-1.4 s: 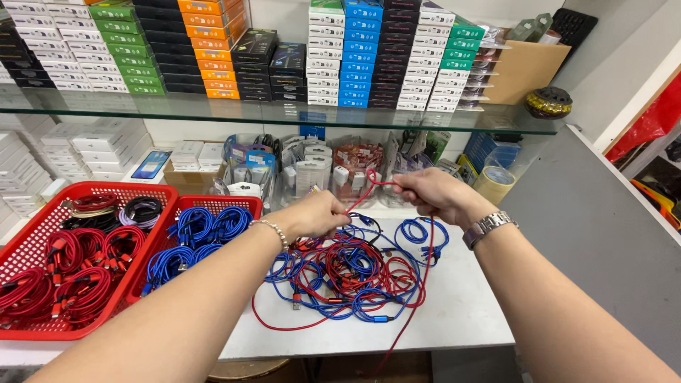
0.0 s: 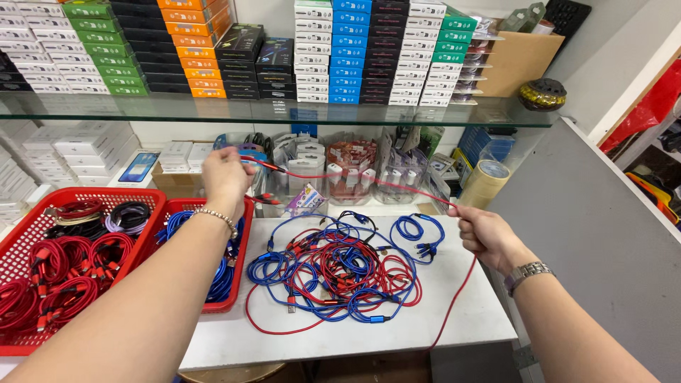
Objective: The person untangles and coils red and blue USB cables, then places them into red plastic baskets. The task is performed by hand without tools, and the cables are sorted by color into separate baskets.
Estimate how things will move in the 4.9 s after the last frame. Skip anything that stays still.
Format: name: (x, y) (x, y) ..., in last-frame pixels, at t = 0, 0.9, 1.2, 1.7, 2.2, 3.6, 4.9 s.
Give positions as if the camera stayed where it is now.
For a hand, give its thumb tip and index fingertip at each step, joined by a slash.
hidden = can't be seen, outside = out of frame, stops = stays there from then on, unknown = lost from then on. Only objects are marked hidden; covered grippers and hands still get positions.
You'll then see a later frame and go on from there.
red braided USB cable: (399, 186) (375, 198) (349, 188) (342, 166) (352, 178) (323, 210) (346, 170)
left hand: (239, 152)/(242, 150) (253, 163)/(266, 176) (316, 165)/(326, 182) (336, 120)/(359, 123) (343, 189)/(354, 209) (338, 186)/(343, 198) (337, 134)/(356, 144)
right hand: (461, 208)/(448, 216) (429, 208)/(417, 221) (368, 208)/(361, 209) (372, 198)/(365, 205) (413, 144)/(405, 159) (359, 216)/(347, 234) (365, 223)/(351, 233)

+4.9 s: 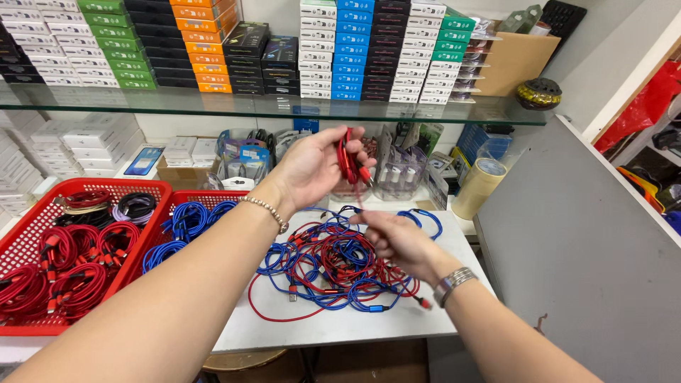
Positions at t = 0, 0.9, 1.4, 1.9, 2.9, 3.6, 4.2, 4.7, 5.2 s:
red braided USB cable: (349, 162) (363, 178) (359, 205) (382, 212) (344, 207) (284, 202) (195, 212) (133, 221) (116, 244)
left hand: (341, 127)/(358, 136) (359, 145)/(370, 153) (369, 184)/(371, 203) (382, 196)/(392, 204) (342, 199)/(346, 194) (266, 198)/(269, 195) (172, 209)/(174, 209) (107, 223)/(111, 223) (101, 252)/(102, 253)
right hand: (366, 214)/(352, 223) (349, 226)/(340, 232) (373, 199)/(377, 184) (390, 201)/(383, 205) (362, 205)/(357, 209) (299, 200)/(298, 205) (211, 208)/(214, 212) (150, 216)/(156, 219) (121, 233)/(129, 228)

